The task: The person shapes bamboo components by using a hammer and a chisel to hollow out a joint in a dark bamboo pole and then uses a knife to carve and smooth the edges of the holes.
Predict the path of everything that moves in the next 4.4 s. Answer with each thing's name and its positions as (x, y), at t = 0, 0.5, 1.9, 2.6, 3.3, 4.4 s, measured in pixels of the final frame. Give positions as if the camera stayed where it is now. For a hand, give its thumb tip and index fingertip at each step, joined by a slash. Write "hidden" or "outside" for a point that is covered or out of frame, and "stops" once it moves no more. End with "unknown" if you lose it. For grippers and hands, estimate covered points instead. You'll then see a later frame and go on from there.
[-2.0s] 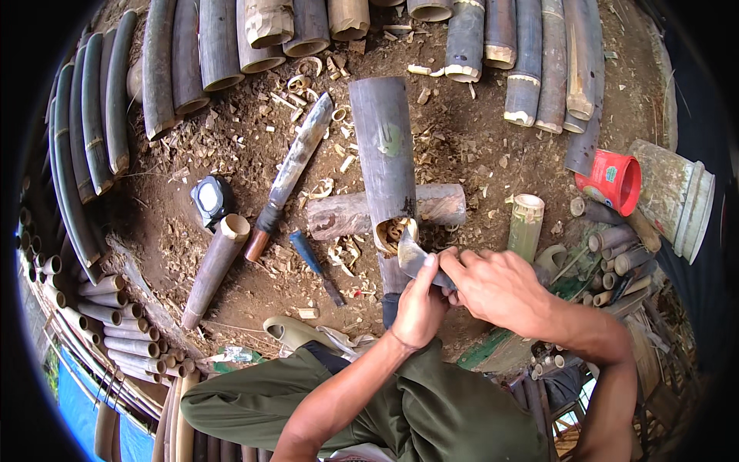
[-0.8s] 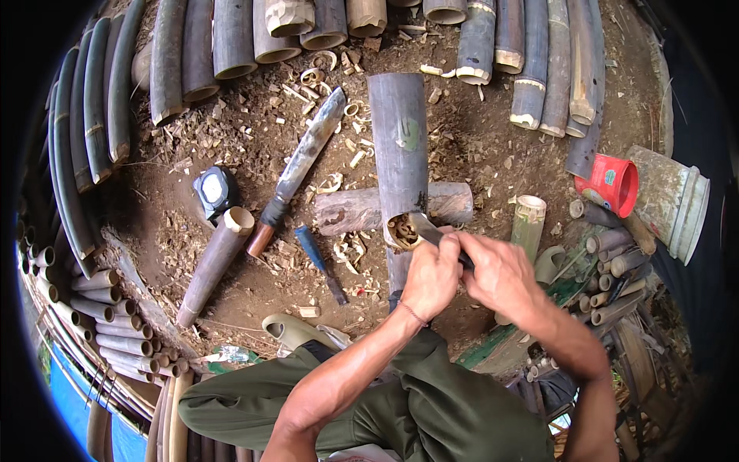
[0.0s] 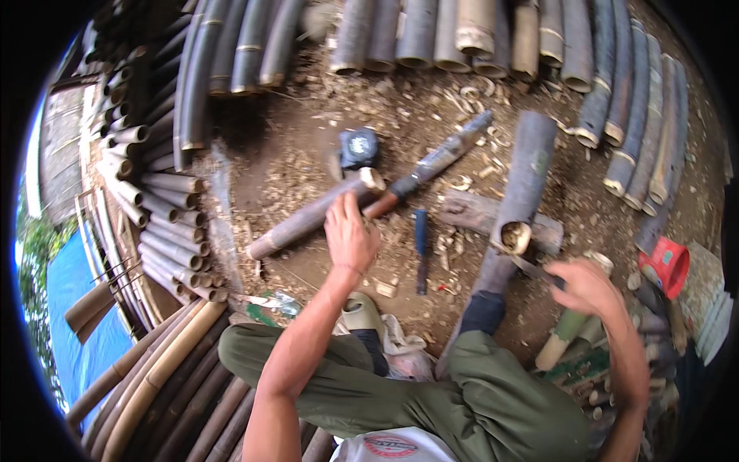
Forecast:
curved carving knife: (543, 274) (532, 283) (506, 351) stops
tapered brown bamboo tube: (315, 215) (421, 188) (595, 443) (578, 456) (574, 365) (576, 360)
left hand: (374, 225)/(360, 195) (415, 264)/(448, 171) (547, 421)/(634, 417) outside (564, 363)/(601, 334) (560, 351)/(593, 317)
right hand: (557, 288)/(555, 274) (532, 306)/(558, 296) unknown

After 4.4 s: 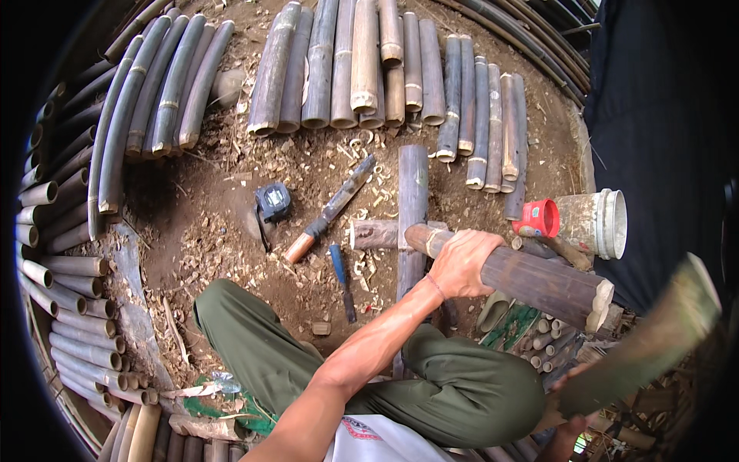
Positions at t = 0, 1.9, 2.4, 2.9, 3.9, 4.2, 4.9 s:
curved carving knife: (449, 312) (453, 280) (490, 250) (446, 271) (473, 270) stops
tapered brown bamboo tube: (508, 271) (567, 286) (562, 284) (536, 278) (505, 271) (510, 278) (502, 276)
green bamboo mallet: (635, 352) (488, 285) stops
left hand: (493, 281)/(501, 242) (548, 344)/(579, 275) (563, 344)/(579, 279) (562, 349)/(576, 277) (476, 275)/(481, 234) (485, 279)/(487, 240) (486, 270)/(488, 236)
right hand: (572, 413)/(586, 362) (430, 291)/(431, 272) (469, 254)/(470, 232) (442, 250)/(432, 252) (532, 346)/(562, 251) (541, 342)/(566, 262) (539, 343)/(571, 261)

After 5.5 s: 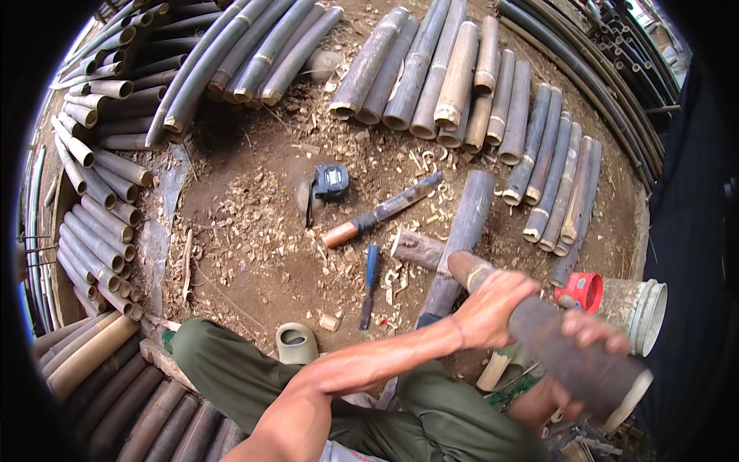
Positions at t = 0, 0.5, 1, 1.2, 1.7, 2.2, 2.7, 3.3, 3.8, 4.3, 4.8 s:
curved carving knife: (504, 317) (504, 317) (504, 317) (504, 317) (523, 311) (565, 236) (534, 232) (493, 293) (475, 294) (537, 246) (524, 259)
dark bamboo pole with holes: (460, 248) (460, 248) (454, 248) (440, 249) (440, 252) (449, 254) stops
tapered brown bamboo tube: (540, 327) (632, 347) (557, 211) (561, 203) stops
left hand: (516, 328)/(535, 289) (608, 372)/(635, 312) (449, 288)/(424, 269) (442, 301)/(414, 283) (444, 287)/(425, 275) (460, 275)/(434, 277) (457, 266)/(432, 283) (447, 286)/(439, 282) (450, 283)/(435, 284) (460, 290)/(437, 280) (457, 290)/(437, 281)
right hand: (560, 421)/(614, 340) (577, 407)/(608, 345) (521, 260)/(538, 259) (530, 273)/(555, 272) (495, 333)/(508, 332) (560, 277)/(539, 253) (533, 242)/(511, 238) (459, 346)/(458, 338) (445, 339)/(445, 333) (529, 253)/(532, 246) (533, 251)/(531, 250)

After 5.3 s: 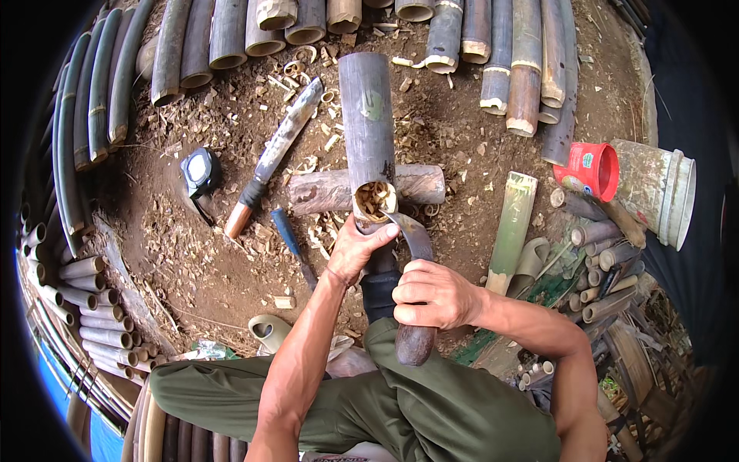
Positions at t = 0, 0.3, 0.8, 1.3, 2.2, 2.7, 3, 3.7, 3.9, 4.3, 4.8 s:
curved carving knife: (418, 277) (420, 269) (468, 222) (478, 200) stops
dark bamboo pole with holes: (373, 181) (371, 182) (365, 191) (393, 202) hidden (718, 307) (707, 307) (701, 276) (713, 250) (687, 145) (559, 62)
left hand: (395, 229)/(382, 211) (403, 221)/(385, 209) (398, 242)/(373, 214) (382, 223)/(365, 211) (163, 190)/(149, 179) (229, 195)/(221, 173) (254, 193)/(247, 170) (234, 219)/(221, 195) (266, 210)/(253, 175) (492, 98)/(627, 4) (462, 201)/(415, 127)
right hand: (405, 324)/(402, 314) (409, 312)/(405, 307) (449, 241)/(441, 236) (405, 329)/(405, 305) unknown

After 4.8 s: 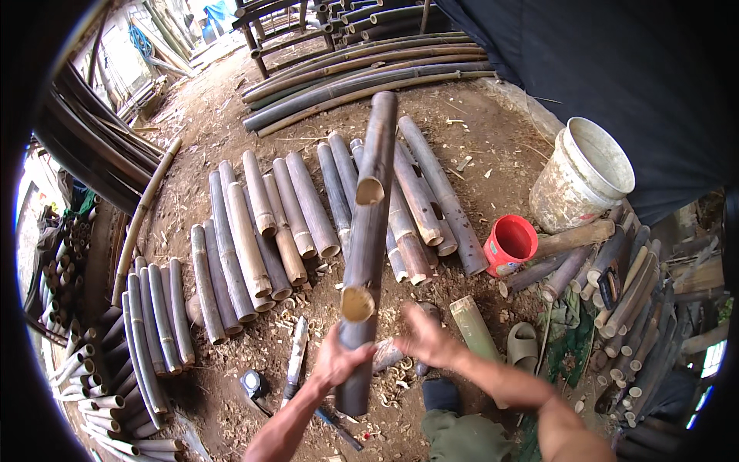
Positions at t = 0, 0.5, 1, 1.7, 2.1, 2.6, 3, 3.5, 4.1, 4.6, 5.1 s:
dark bamboo pole with holes: (367, 248) (428, 174) (423, 168) (429, 172) stops
plain gray-brown bamboo tube: (222, 277) (222, 277) (222, 277) (223, 313) (287, 384) (332, 399) (405, 404) (394, 405) (406, 418) (384, 414) (383, 394)
left hand: (376, 350)/(348, 323) (389, 318)/(375, 304) (255, 325)/(230, 314) (242, 362)/(237, 354) (347, 459)/(335, 437) (339, 408)/(329, 393) (413, 417)/(397, 402) (401, 418)/(390, 406) (423, 424)/(405, 418) (355, 425)/(396, 410) (410, 440)/(396, 417)
right hand: (398, 341)/(405, 298) (455, 232)/(466, 206) (470, 230)/(482, 207) (455, 379)/(451, 362) (297, 399)/(296, 404) (395, 431)/(382, 407) (474, 450)/(479, 436) outside/(437, 448) outside outside outside/(425, 432)

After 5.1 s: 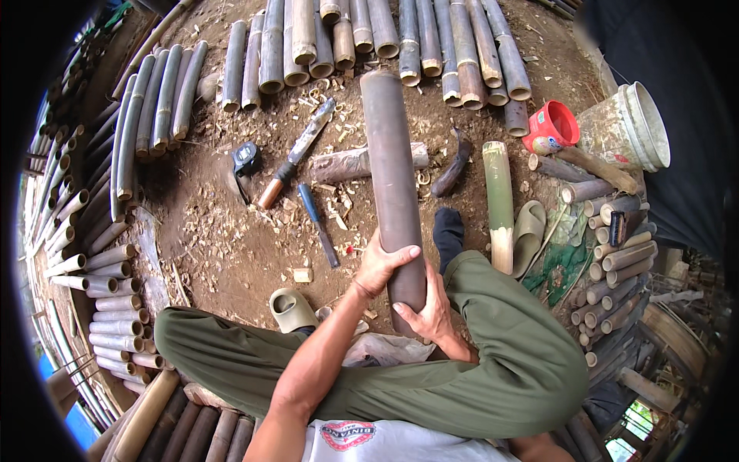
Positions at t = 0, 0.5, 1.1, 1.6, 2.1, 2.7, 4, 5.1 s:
plain gray-brown bamboo tube: (396, 196) (399, 221) (394, 219) (394, 211) (394, 211) (387, 230) (373, 215) (394, 214)
machete with wooden handle: (297, 152) (297, 152) (297, 152) (303, 151) (413, 95) (463, 131) (602, 142) (415, 173)
left hand: (418, 249)/(403, 225) (418, 265)/(396, 252) (387, 232)/(364, 238) (289, 196)/(280, 183) (391, 183)/(375, 179) (384, 150)/(358, 167) (388, 164)/(362, 155) (269, 123)/(250, 125)
right hand: (395, 305)/(426, 258) (399, 311)/(423, 284) (413, 320)/(429, 298) (423, 330)/(437, 314) (400, 144)/(395, 141) (504, 140)/(515, 152) (613, 154)/(617, 157) (429, 231)/(435, 213)

